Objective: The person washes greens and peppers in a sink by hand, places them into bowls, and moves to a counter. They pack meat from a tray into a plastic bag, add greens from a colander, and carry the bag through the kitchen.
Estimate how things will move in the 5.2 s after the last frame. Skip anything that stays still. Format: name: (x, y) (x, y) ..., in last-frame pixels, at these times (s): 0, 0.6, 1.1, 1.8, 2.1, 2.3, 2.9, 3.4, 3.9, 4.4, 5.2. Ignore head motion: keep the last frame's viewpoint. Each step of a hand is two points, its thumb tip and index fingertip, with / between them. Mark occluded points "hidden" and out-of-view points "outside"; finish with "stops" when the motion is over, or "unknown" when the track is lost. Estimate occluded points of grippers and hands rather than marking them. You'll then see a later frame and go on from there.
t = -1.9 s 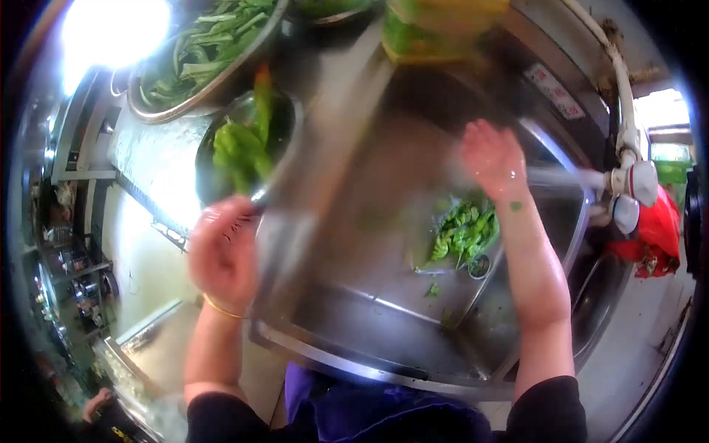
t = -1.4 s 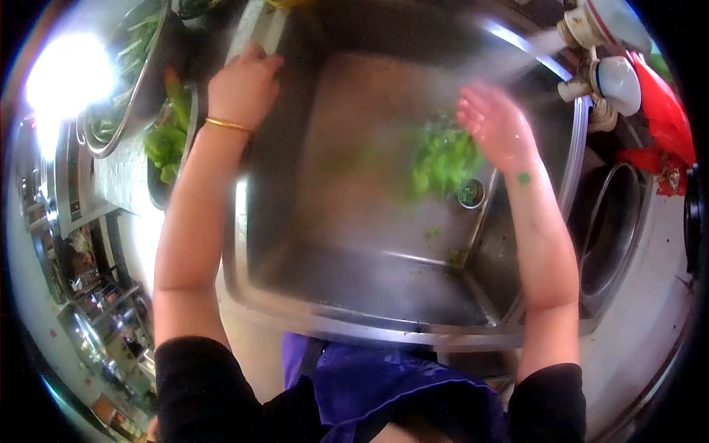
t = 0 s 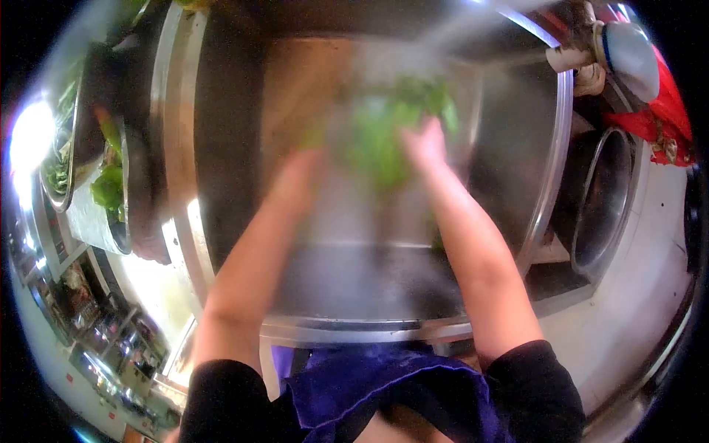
handful of green peppers: (379, 144) (411, 63) (413, 54) (341, 75) (287, 94) (168, 154) (109, 196) (109, 196) hidden hidden hidden
left hand: (314, 159)/(318, 152) (399, 54)/(421, 57) (399, 38)/(424, 39) (357, 77)/(354, 61) (305, 85)/(303, 70) (177, 141)/(169, 131) (115, 220)/(84, 197) (266, 191)/(265, 155) (393, 147)/(385, 128) (365, 130)/(369, 129) (330, 119)/(322, 99)
right hand: (403, 128)/(422, 120) (435, 57)/(429, 45) (472, 79)/(466, 63) (386, 136)/(389, 119) (361, 127)/(358, 138) (340, 104)/(336, 117) (234, 18)/(221, 31) (467, 48)/(453, 38) unknown

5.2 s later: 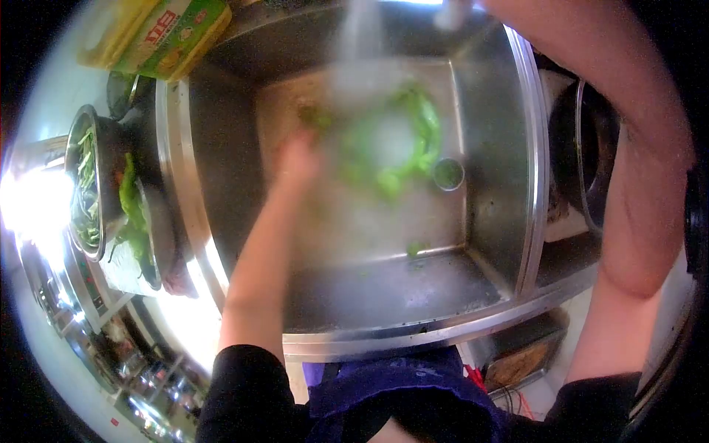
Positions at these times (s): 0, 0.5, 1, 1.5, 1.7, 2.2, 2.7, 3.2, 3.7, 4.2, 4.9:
handful of green peppers: hidden hidden hidden hidden hidden (386, 112) (362, 115) (368, 148) (373, 179) (369, 172) (352, 177)
left hand: (317, 147)/(307, 132) (356, 147)/(349, 127) (351, 152)/(358, 141) (333, 153)/(334, 139) (335, 158)/(325, 134) (381, 140)/(387, 132) (360, 134)/(381, 126) (401, 173)/(389, 157) (365, 154)/(382, 154) (366, 190)/(376, 169) (336, 155)/(363, 146)
right hand: (569, 4)/outside outside (418, 168)/(421, 145) (395, 139)/(405, 122) (420, 133)/(433, 115) (386, 154)/(391, 129) (422, 124)/(418, 117) (421, 118)/(422, 117) (420, 143)/(413, 123) (408, 161)/(401, 142) (403, 122)/(397, 124)

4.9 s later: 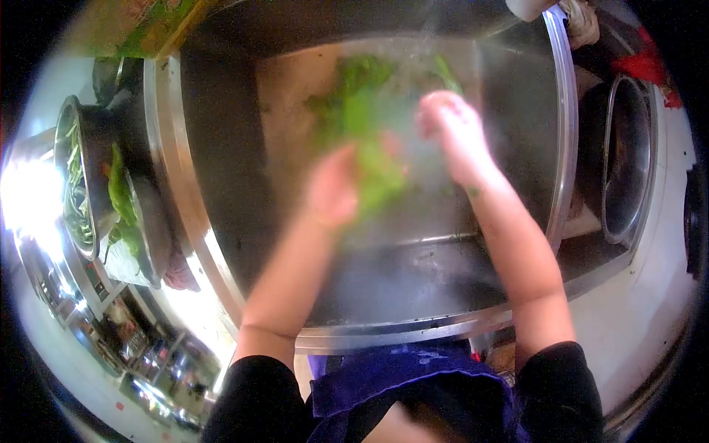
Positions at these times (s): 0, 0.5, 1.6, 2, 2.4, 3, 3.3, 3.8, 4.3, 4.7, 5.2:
handful of green peppers: (371, 166) (356, 131) (345, 136) (305, 135) (305, 147) (115, 265) (127, 256) stops
curved green pepper with stem: (120, 194) (120, 194) (120, 194) (120, 194) (120, 194) (120, 194) (120, 196) (265, 109) (336, 176) (376, 203) (330, 198)
left hand: (353, 141)/(384, 131) (354, 131)/(379, 126) (377, 165)/(368, 149) (296, 162)/(325, 128) (328, 166)/(306, 135) (132, 266)/(109, 255) (112, 241)/(97, 237) (239, 225)/(198, 176) (274, 190)/(294, 162) (357, 236)/(326, 196) (318, 256)/(317, 218)
right hand: (431, 107)/(423, 108) (384, 161)/(383, 147) (374, 121)/(383, 109) (406, 80)/(387, 93) (318, 158)/(326, 121) (386, 120)/(401, 102) (383, 146)/(397, 110) (234, 220)/(228, 160) (334, 201)/(302, 213) (363, 232)/(328, 190) (350, 255)/(314, 212)

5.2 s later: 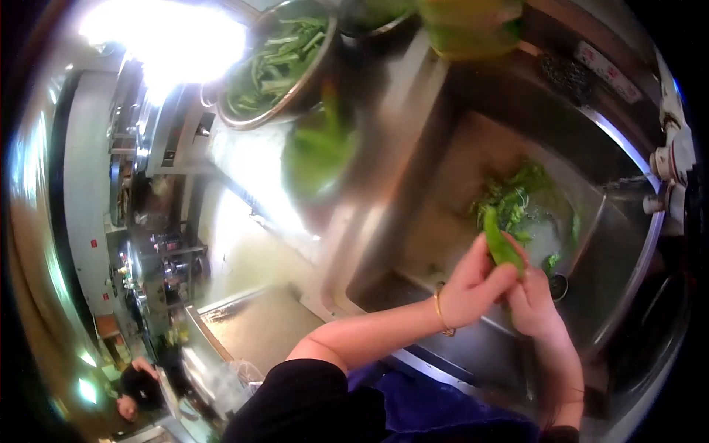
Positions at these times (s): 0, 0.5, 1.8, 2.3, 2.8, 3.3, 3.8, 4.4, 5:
curved green pepper with stem: (501, 244) (263, 132) hidden hidden hidden hidden hidden hidden hidden
long green pepper: (575, 227) (575, 227) (515, 255) (520, 249) (517, 232) (499, 193) (337, 80) (323, 125) (315, 117)
left hand: (512, 269)/(513, 249) (291, 138)/(291, 130) (519, 255)/(519, 251) (519, 262)/(519, 248) (509, 224)/(511, 234) (508, 181)/(523, 187) (392, 191)/(359, 141) (327, 178)/(324, 149) (480, 185)/(460, 167)
right hand: (506, 284)/(498, 245) (520, 245)/(527, 232) (563, 239)/(559, 239) (561, 230)/(562, 218) (572, 232)/(576, 229) (550, 230)/(566, 206) (642, 264)/(642, 254) (650, 162)/(662, 131) (548, 226)/(573, 220)

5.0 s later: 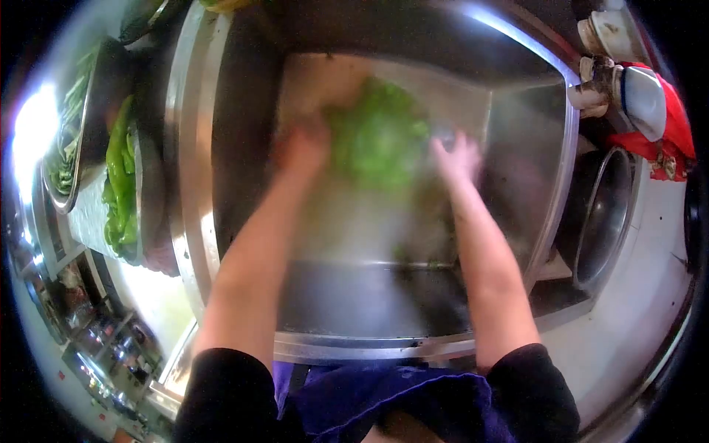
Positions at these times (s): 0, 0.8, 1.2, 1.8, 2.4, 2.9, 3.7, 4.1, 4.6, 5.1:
clear plastic bag of green scraps: (377, 135) (365, 152) (357, 181) (340, 219) (317, 214) (314, 218) (326, 182) (330, 192) (333, 193) (330, 176)
left hand: (329, 131)/(301, 120) (341, 194)/(359, 200) (346, 218)/(368, 234) (306, 257)/(327, 262) (311, 252)/(328, 246) (303, 256)/(303, 249) (334, 216)/(343, 202) (323, 179)/(323, 177) (322, 187)/(320, 181) (306, 182)/(308, 176)
right hand: (430, 144)/(459, 127) (366, 210)/(362, 198) (349, 246)/(353, 226) (313, 280)/(319, 253) (334, 280)/(340, 257) (349, 238)/(360, 219) (337, 218)/(333, 209) (341, 260)/(337, 256) (363, 226)/(377, 189) (344, 170)/(340, 162)

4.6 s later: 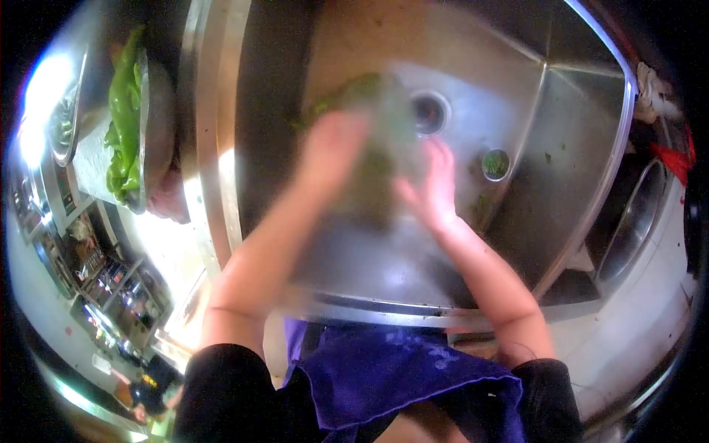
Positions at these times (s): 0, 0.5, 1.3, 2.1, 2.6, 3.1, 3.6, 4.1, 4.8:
clear plastic bag of green scraps: (371, 138) (370, 118) (407, 156) (385, 170) (350, 182) (352, 246) (336, 223) (323, 242) (325, 237)
left hand: (362, 130)/(360, 124) (347, 121)/(349, 115) (330, 106)/(387, 103) (303, 121)/(358, 79) (242, 161)/(291, 111) (215, 153)/(262, 102) (227, 124)/(272, 80) (234, 142)/(276, 101) (303, 129)/(339, 106)
right hand: (402, 178)/(422, 140) (386, 115)/(382, 106) (444, 141)/(435, 137) (376, 172)/(373, 123) (358, 187)/(361, 151) (383, 239)/(408, 210) (354, 226)/(358, 150) (338, 254)/(333, 177) (343, 222)/(342, 167)

